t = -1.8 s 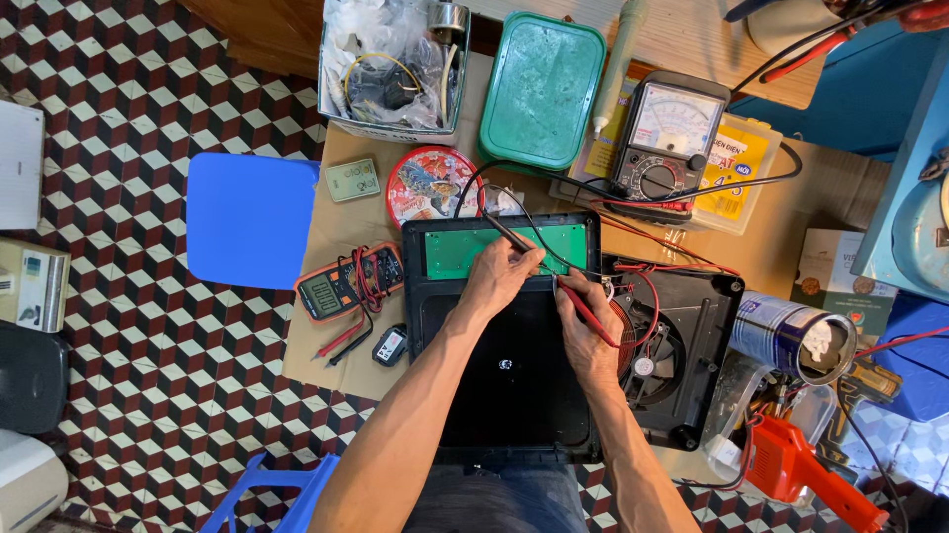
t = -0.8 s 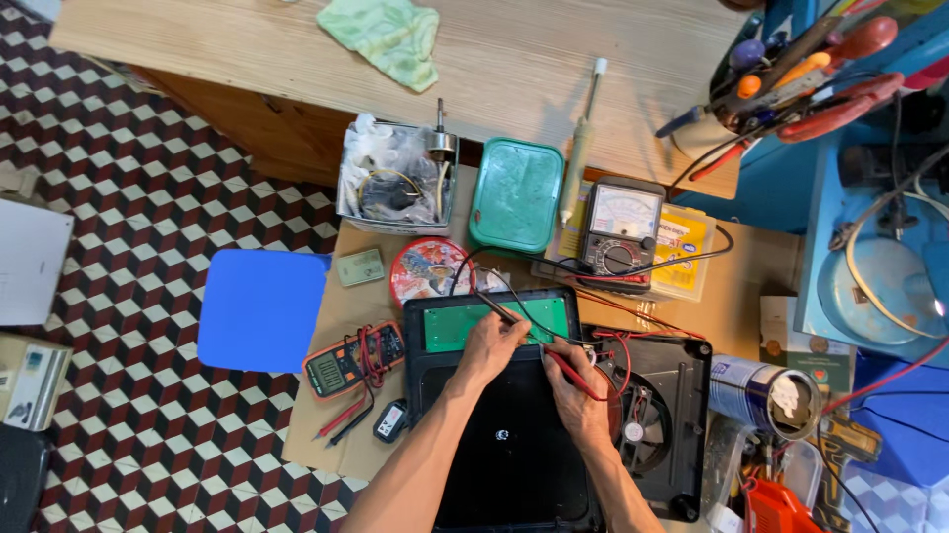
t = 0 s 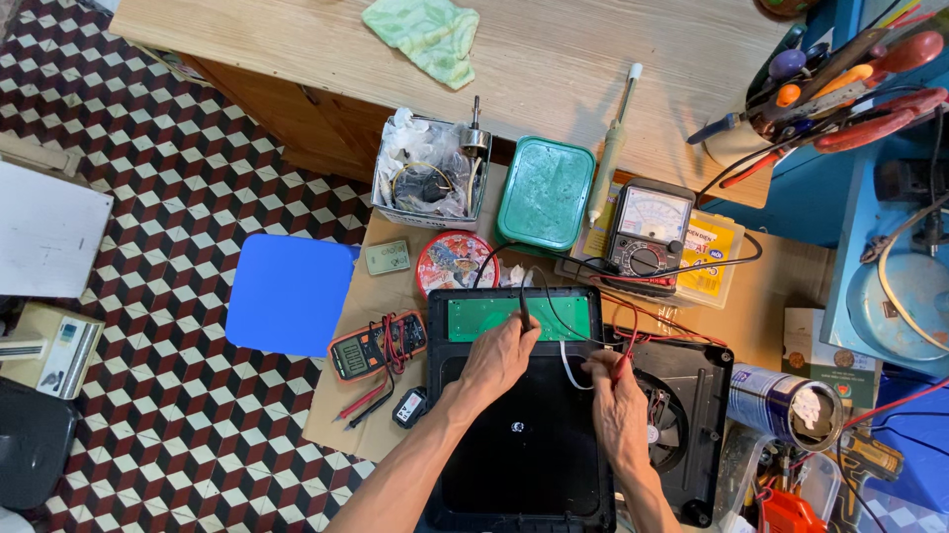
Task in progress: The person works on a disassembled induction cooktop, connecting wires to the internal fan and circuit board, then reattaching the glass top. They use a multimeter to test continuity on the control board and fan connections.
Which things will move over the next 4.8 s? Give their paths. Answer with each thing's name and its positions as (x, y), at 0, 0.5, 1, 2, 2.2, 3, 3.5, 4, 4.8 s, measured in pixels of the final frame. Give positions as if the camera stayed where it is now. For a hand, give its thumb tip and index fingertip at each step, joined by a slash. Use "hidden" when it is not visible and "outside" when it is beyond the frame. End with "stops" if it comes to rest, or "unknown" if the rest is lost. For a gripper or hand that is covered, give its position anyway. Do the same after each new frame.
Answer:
red multimeter probe: (621, 363) (583, 343) (528, 334) (487, 282) (491, 299) (444, 501) (496, 171) (473, 213) (465, 220)
black multimeter probe: (525, 314) (579, 374) (535, 336) (490, 285) (492, 284) (503, 278) (511, 273) stops
grey test probe with red wire: hidden hidden hidden hidden hidden outside outside (655, 519) outside
left hand: (535, 332)/(528, 328) (565, 400)/(564, 372) (531, 401)/(524, 376) (488, 425)/(486, 412) (487, 422)/(484, 408) (381, 303)/(462, 317) (512, 138)/(478, 180) (479, 238)/(453, 221) outside
right hand: (601, 365)/(595, 361) (578, 361)/(581, 370) (525, 352)/(533, 342) (499, 294)/(509, 298) (510, 316)/(522, 316) (434, 492)/(441, 449) (522, 379)/(549, 331) outside (830, 500)/(797, 498)

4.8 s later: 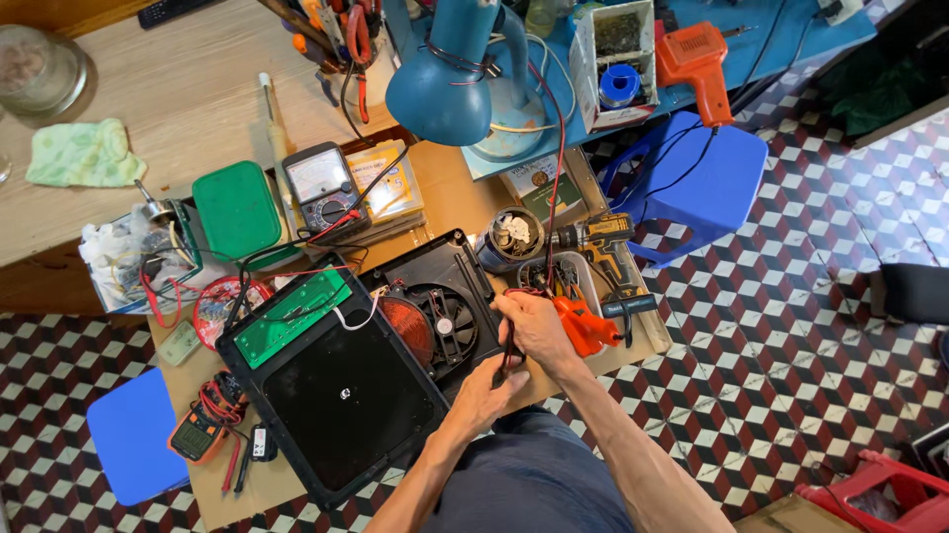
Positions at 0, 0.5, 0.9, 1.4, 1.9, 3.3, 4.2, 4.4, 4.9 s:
grey test probe with red wire: (501, 370) (445, 338) (408, 397) (330, 335) (283, 372) (347, 314) (340, 272) (347, 274) (358, 295)
grey test probe with black wire: hidden hidden (416, 393) (331, 350) (286, 381) (283, 327) (294, 316) stops
left hand: (521, 376)/(518, 359) (457, 335)/(461, 345) (396, 310)/(416, 312) (310, 252)/(345, 231) (238, 327)/(278, 311) (300, 320)/(300, 318) (308, 309)/(308, 312) stops
right hand: (499, 298)/(491, 311) (526, 271)/(524, 285) (550, 322)/(553, 301) (464, 338)/(465, 302) (289, 392)/(294, 414) (328, 315)/(328, 308) (326, 284)/(329, 280) (333, 284)/(337, 279) (340, 304)/(345, 298)

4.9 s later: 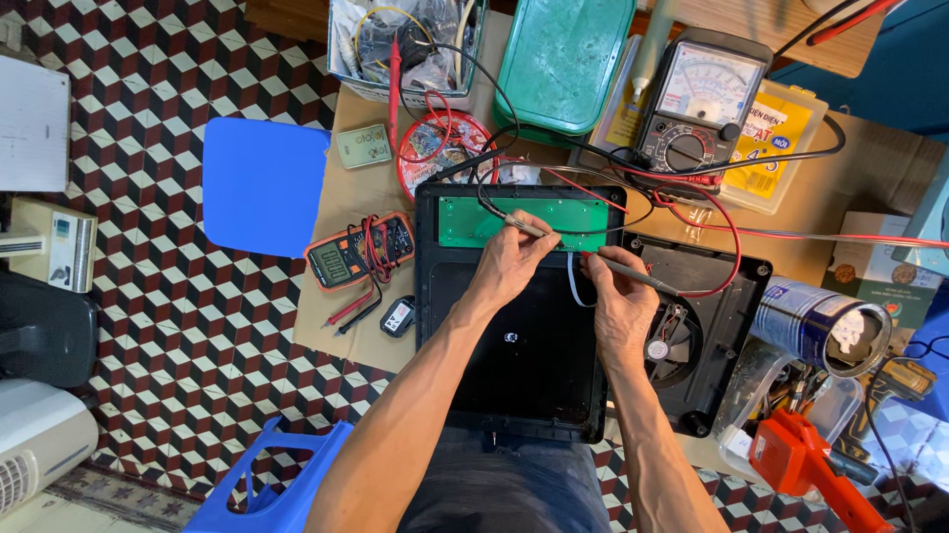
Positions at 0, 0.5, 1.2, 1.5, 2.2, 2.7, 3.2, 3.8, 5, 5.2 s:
grey test probe with red wire: (633, 274) (630, 277) (631, 278) (630, 278) (629, 277) (635, 247) (629, 242) (626, 240) stops
right hand: (596, 260)/(599, 250) (592, 267)/(597, 264) (592, 266)/(598, 263) (591, 266)/(596, 265) (590, 266)/(595, 265) (597, 243)/(601, 240) (593, 241)/(596, 239) (589, 243)/(593, 240) (581, 246)/(587, 244) (581, 245)/(586, 245)

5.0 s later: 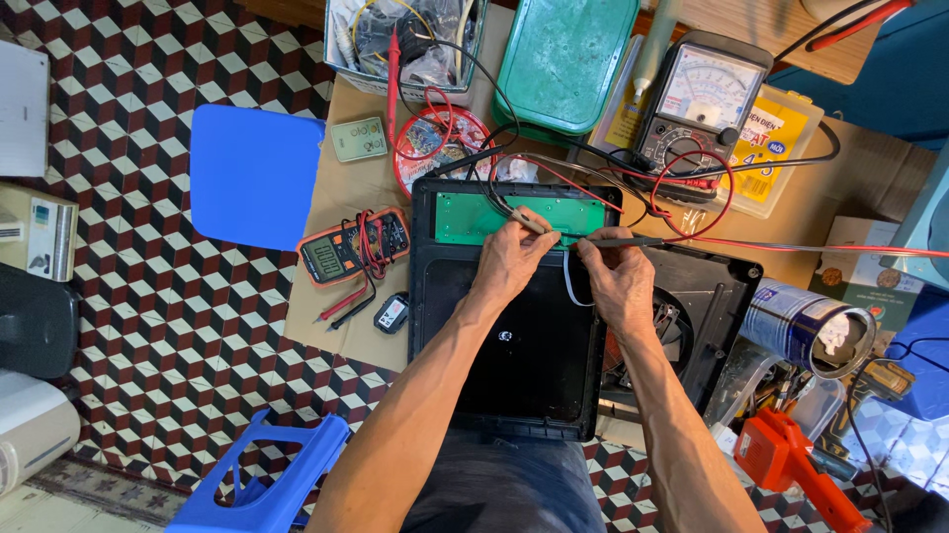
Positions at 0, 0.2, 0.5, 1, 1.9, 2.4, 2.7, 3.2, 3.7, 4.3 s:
grey test probe with red wire: (621, 241) (622, 242) (615, 242) (624, 235) (623, 235) (623, 229) (693, 272) (789, 425) (844, 479) (892, 414)
grey test probe with black wire: (528, 222) (530, 222) (530, 224) (533, 220) (531, 218) (527, 215) (528, 215) (535, 225) (786, 505) (872, 421)
left hand: (557, 235)/(543, 231) (557, 236)/(544, 233) (554, 234)/(541, 230) (555, 232)/(543, 228) (557, 231)/(544, 226) (554, 228)/(542, 222) (556, 228)/(543, 224) (556, 250)/(546, 236) outside/(779, 516) (623, 442)/(595, 391)
right hand: (583, 244)/(588, 242) (583, 243)/(587, 243) (582, 243)/(587, 242) (583, 241)/(591, 236) (583, 238)/(588, 236) (580, 235)/(584, 233) (648, 271)/(643, 273) (745, 446)/(743, 422) (796, 470)/(784, 458) (859, 414)/(835, 415)

